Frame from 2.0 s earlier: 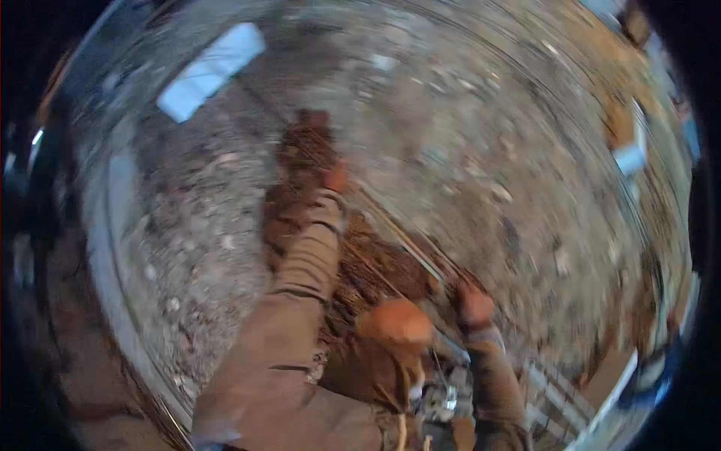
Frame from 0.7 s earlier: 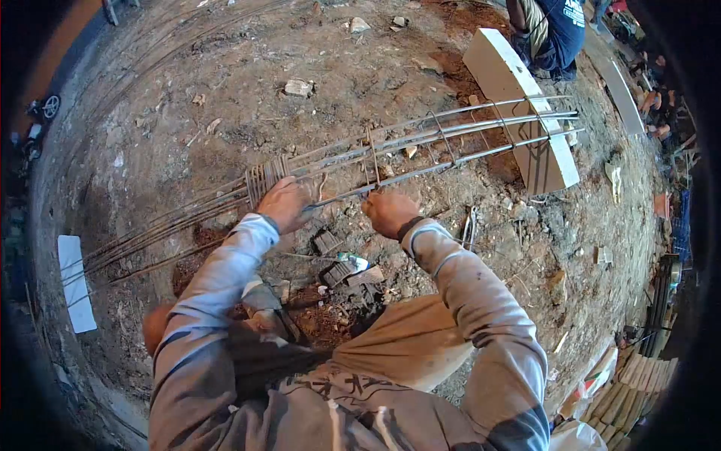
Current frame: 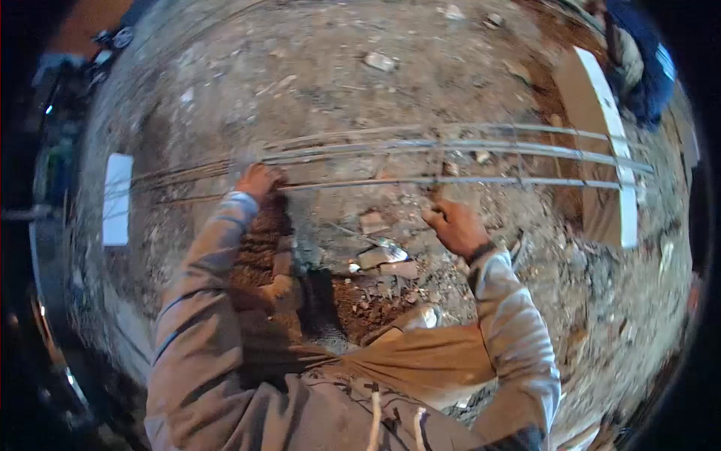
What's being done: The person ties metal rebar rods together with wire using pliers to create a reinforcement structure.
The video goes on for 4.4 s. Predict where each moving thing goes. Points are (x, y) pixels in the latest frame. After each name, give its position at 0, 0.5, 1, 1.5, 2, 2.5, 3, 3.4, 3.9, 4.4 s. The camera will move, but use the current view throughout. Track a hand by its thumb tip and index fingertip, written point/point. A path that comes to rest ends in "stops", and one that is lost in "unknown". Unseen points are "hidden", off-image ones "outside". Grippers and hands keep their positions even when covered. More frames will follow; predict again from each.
thin dark tie wire: (435, 204) (446, 210) (415, 204) (390, 200) (369, 197) (357, 185) (354, 183) (347, 193) stops
left hand: (270, 192)/(276, 177) (262, 182)/(251, 170) (317, 167)/(304, 167) (355, 169)/(342, 163) (354, 182)/(352, 180) (350, 182)/(350, 172) (359, 182)/(353, 173) (342, 194)/(343, 188) (344, 200)/(349, 193) (346, 185)/(356, 186)
right hand: (428, 214)/(435, 216) (452, 222)/(456, 229) (386, 249)/(390, 252) (370, 213)/(368, 205) (369, 198)/(368, 189) (371, 187)/(367, 184) (352, 197)/(359, 197) (349, 193)/(357, 197) (348, 187)/(357, 194) (348, 187)/(357, 193)

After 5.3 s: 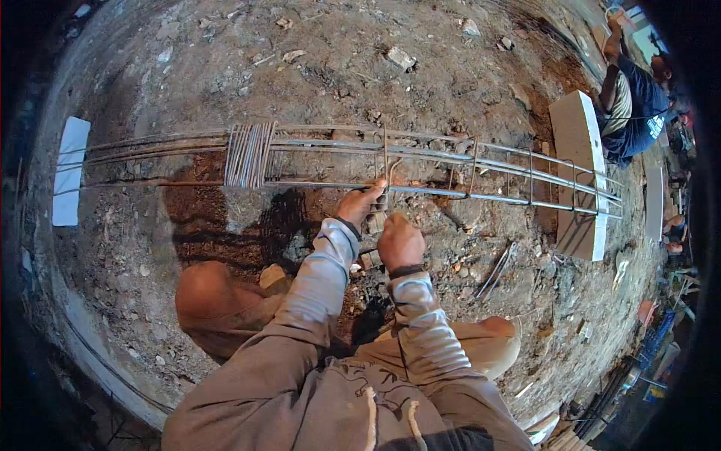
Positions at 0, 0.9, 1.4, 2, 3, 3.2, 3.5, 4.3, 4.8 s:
long-handled steel pliers: (497, 269) (497, 269) (497, 269) (497, 269) (520, 273) (566, 289) (489, 249) (415, 222) (392, 241)
left hand: (382, 184)/(383, 193) (383, 187)/(382, 200) (384, 183)/(388, 197) (382, 184)/(384, 192) (391, 186)/(386, 196) (387, 189)/(387, 198) (383, 192)/(389, 197) (379, 193)/(383, 200) (389, 195)/(399, 207)
right hand: (388, 223)/(390, 223) (379, 216)/(373, 219) (415, 254)/(427, 270) (466, 303)/(462, 310) (520, 277)/(517, 267) (548, 304)/(550, 287) (479, 292)/(482, 276) (437, 257)/(440, 214) (383, 259)/(379, 275)

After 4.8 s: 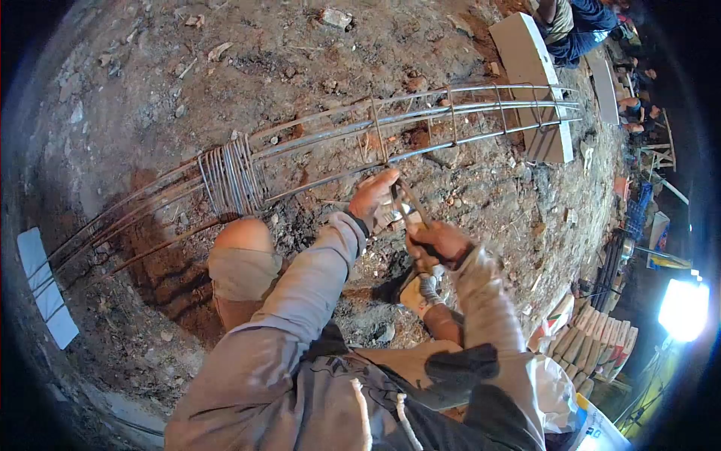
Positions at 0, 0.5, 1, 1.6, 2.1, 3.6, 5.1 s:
bunch of steel stirrups: (231, 177) (231, 177) (231, 177) (231, 177) (231, 177) (231, 177) (203, 188)
long-handled steel pliers: (408, 210) (410, 199) (398, 206) (403, 206) (398, 205) (410, 247) (411, 183)
left hand: (393, 171)/(399, 175) (404, 164)/(410, 178) (403, 182)/(406, 184) (403, 170)/(402, 182) (407, 182)/(417, 185) (398, 230)/(392, 222) (194, 198)/(183, 203)
right hand: (412, 231)/(410, 245) (421, 239)/(443, 218) (397, 243)/(400, 250) (421, 234)/(424, 226) (398, 238)/(397, 248) (424, 247)/(413, 245) (222, 208)/(230, 200)

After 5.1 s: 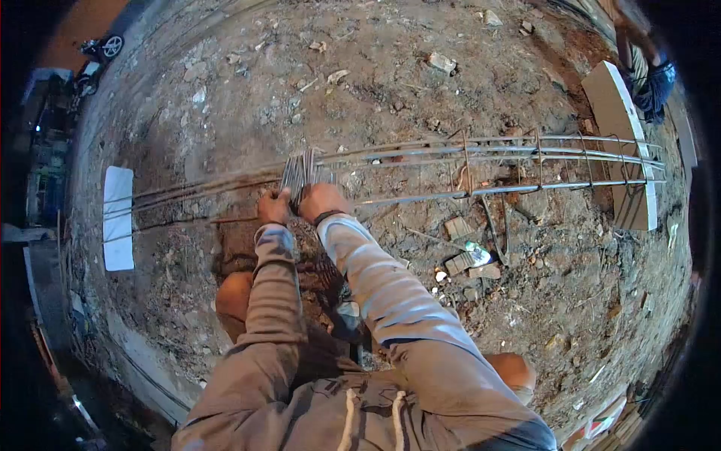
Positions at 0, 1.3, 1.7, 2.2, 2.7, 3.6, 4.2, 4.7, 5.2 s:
rectangular steel stirrup: hidden (378, 169) (377, 170) (377, 169) (366, 169) stops
thin dark tie wire: hidden (389, 216) (375, 205) (374, 204) (372, 206) (370, 208) (372, 212) (372, 205) (369, 206)
left hand: (289, 186)/(278, 189) (380, 189)/(363, 184) (376, 208)/(367, 193) (377, 206)/(376, 191) (377, 205)/(378, 198) (366, 212)/(373, 203) (374, 213)/(381, 207) (385, 205)/(391, 199) (374, 205)/(383, 204)
right hand: (310, 196)/(320, 194) (392, 217)/(391, 211) (385, 205)/(385, 194) (379, 213)/(383, 211) (378, 212)/(382, 207) (366, 205)/(376, 212) (373, 202)/(382, 211) stops

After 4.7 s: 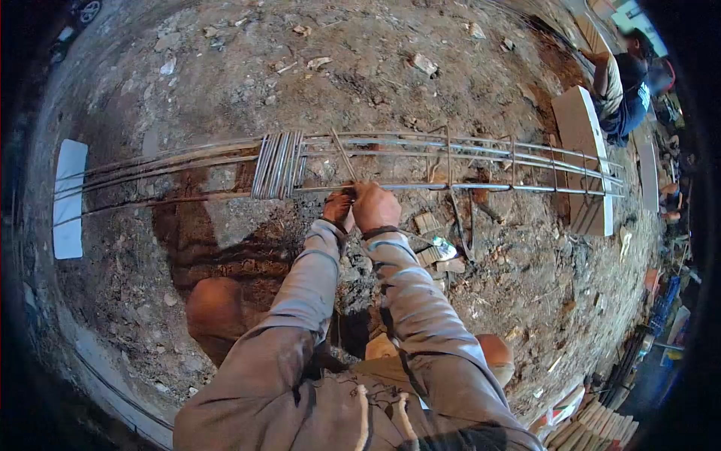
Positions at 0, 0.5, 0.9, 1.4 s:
left hand: (360, 196)/(367, 190) (354, 194)/(362, 194) (344, 178)/(357, 182) (354, 186)/(360, 197)

